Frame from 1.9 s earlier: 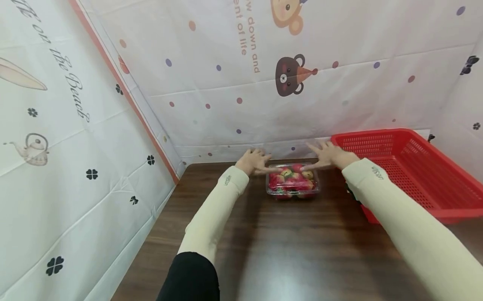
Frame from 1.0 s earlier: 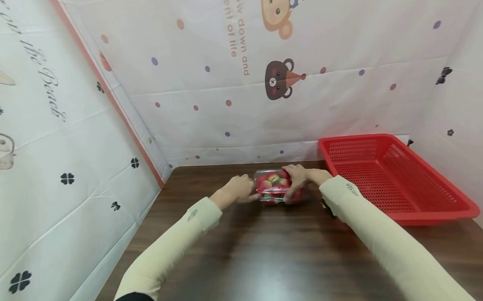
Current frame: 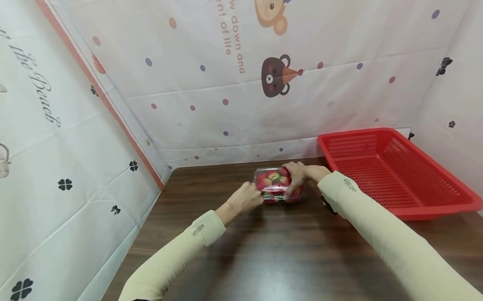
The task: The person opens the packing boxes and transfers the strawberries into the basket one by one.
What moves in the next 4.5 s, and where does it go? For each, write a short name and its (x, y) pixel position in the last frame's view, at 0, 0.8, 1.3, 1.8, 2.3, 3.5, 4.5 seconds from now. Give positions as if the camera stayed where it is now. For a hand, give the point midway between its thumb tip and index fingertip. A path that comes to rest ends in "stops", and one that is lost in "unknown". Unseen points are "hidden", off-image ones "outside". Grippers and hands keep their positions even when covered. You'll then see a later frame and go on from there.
clear plastic clamshell box: (278, 185) (278, 186) (279, 184) (278, 184) (279, 181) (279, 172) (281, 170)
left hand: (256, 200) (251, 188) (258, 190) (259, 192) (259, 192) (257, 176) (260, 170)
right hand: (285, 182) (302, 191) (302, 196) (302, 195) (301, 182) (292, 185) (291, 173)

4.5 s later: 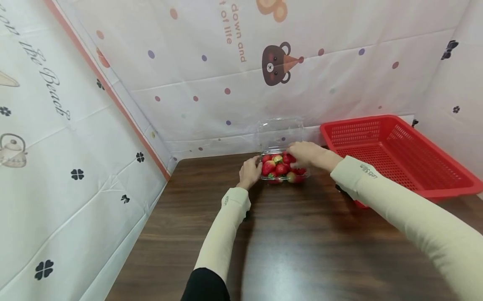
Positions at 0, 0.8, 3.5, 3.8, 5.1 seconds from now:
strawberry: (288, 158) (326, 111) hidden (341, 159) (341, 159)
right hand: (293, 161) (322, 112) unknown

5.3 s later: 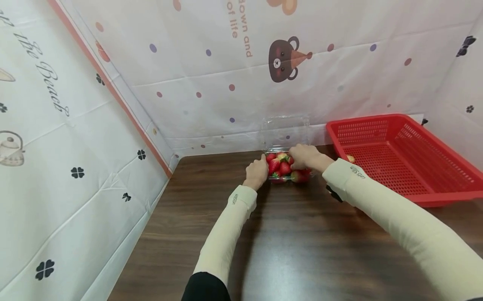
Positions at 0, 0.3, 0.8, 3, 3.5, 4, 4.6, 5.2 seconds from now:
strawberry: (292, 162) (291, 153) (299, 138) hidden hidden (362, 164) stops
right hand: (296, 164) (297, 156) (302, 141) unknown

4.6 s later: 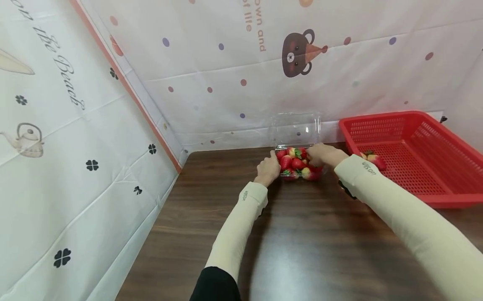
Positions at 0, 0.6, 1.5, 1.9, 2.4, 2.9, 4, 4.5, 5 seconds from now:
strawberry: (311, 158) (310, 157) (312, 151) (323, 143) (329, 124) (359, 111) hidden hidden (378, 154)
right hand: (315, 161) (312, 161) (313, 156) (323, 148) (327, 128) (363, 113) unknown

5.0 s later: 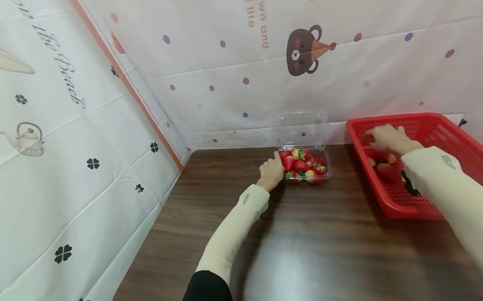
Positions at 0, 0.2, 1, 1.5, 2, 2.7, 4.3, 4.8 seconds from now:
strawberry: (306, 156) (306, 156) (309, 156) (311, 157) (319, 146) (325, 122) hidden hidden
right hand: (372, 141) (343, 130) unknown

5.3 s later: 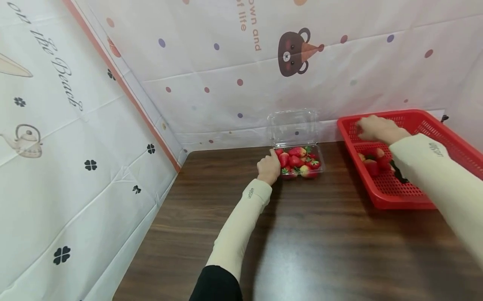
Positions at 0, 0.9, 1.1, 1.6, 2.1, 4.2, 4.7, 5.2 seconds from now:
strawberry: (297, 152) (301, 153) (302, 154) (305, 143) (307, 126) hidden hidden (391, 156)
right hand: (363, 136) (307, 157) (308, 158) (308, 146) (312, 128) unknown

